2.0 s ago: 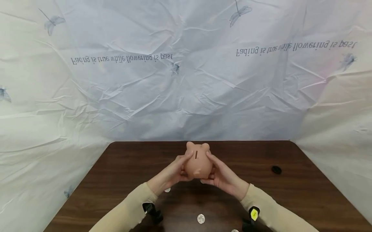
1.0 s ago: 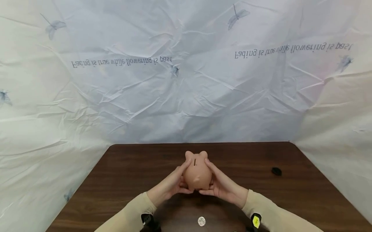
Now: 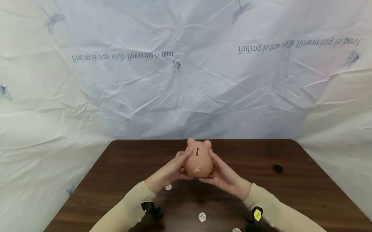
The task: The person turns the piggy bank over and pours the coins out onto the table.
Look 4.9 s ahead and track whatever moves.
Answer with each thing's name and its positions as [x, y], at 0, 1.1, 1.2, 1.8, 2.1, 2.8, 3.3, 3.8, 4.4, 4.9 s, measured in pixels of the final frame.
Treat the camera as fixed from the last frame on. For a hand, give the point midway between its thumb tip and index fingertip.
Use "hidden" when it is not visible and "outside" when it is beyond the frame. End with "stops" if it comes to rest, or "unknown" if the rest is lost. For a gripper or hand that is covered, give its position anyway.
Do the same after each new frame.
pink piggy bank: [199, 159] [200, 160] [200, 145] [202, 156] [201, 165] [201, 160] [200, 160] [200, 161] [200, 158] [202, 167]
left hand: [192, 154] [195, 155] [193, 144] [193, 153] [195, 160] [194, 157] [194, 154] [193, 155] [196, 153] [196, 160]
right hand: [206, 155] [207, 155] [209, 143] [211, 153] [209, 161] [209, 156] [208, 153] [209, 156] [207, 152] [209, 159]

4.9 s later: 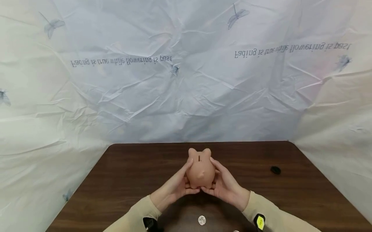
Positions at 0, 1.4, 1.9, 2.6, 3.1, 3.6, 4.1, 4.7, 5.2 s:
pink piggy bank: [201, 169] [203, 158] [201, 158] [201, 162] [202, 168] [201, 166] [201, 154] [201, 161] [202, 157]
left hand: [194, 162] [195, 156] [195, 156] [195, 158] [196, 163] [194, 163] [191, 151] [195, 158] [196, 154]
right hand: [207, 160] [214, 151] [210, 153] [209, 156] [208, 161] [209, 161] [214, 145] [208, 157] [212, 153]

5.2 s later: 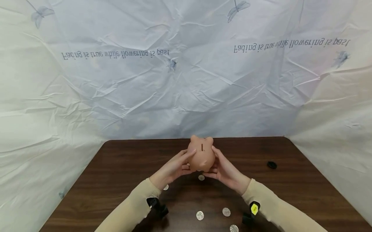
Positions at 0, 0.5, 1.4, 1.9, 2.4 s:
pink piggy bank: [201, 154] [224, 144] [244, 154] [244, 157] [244, 158]
left hand: [194, 151] [219, 141] [242, 152] [241, 156] [231, 145]
right hand: [210, 150] [234, 141] [255, 150] [257, 153] [269, 144]

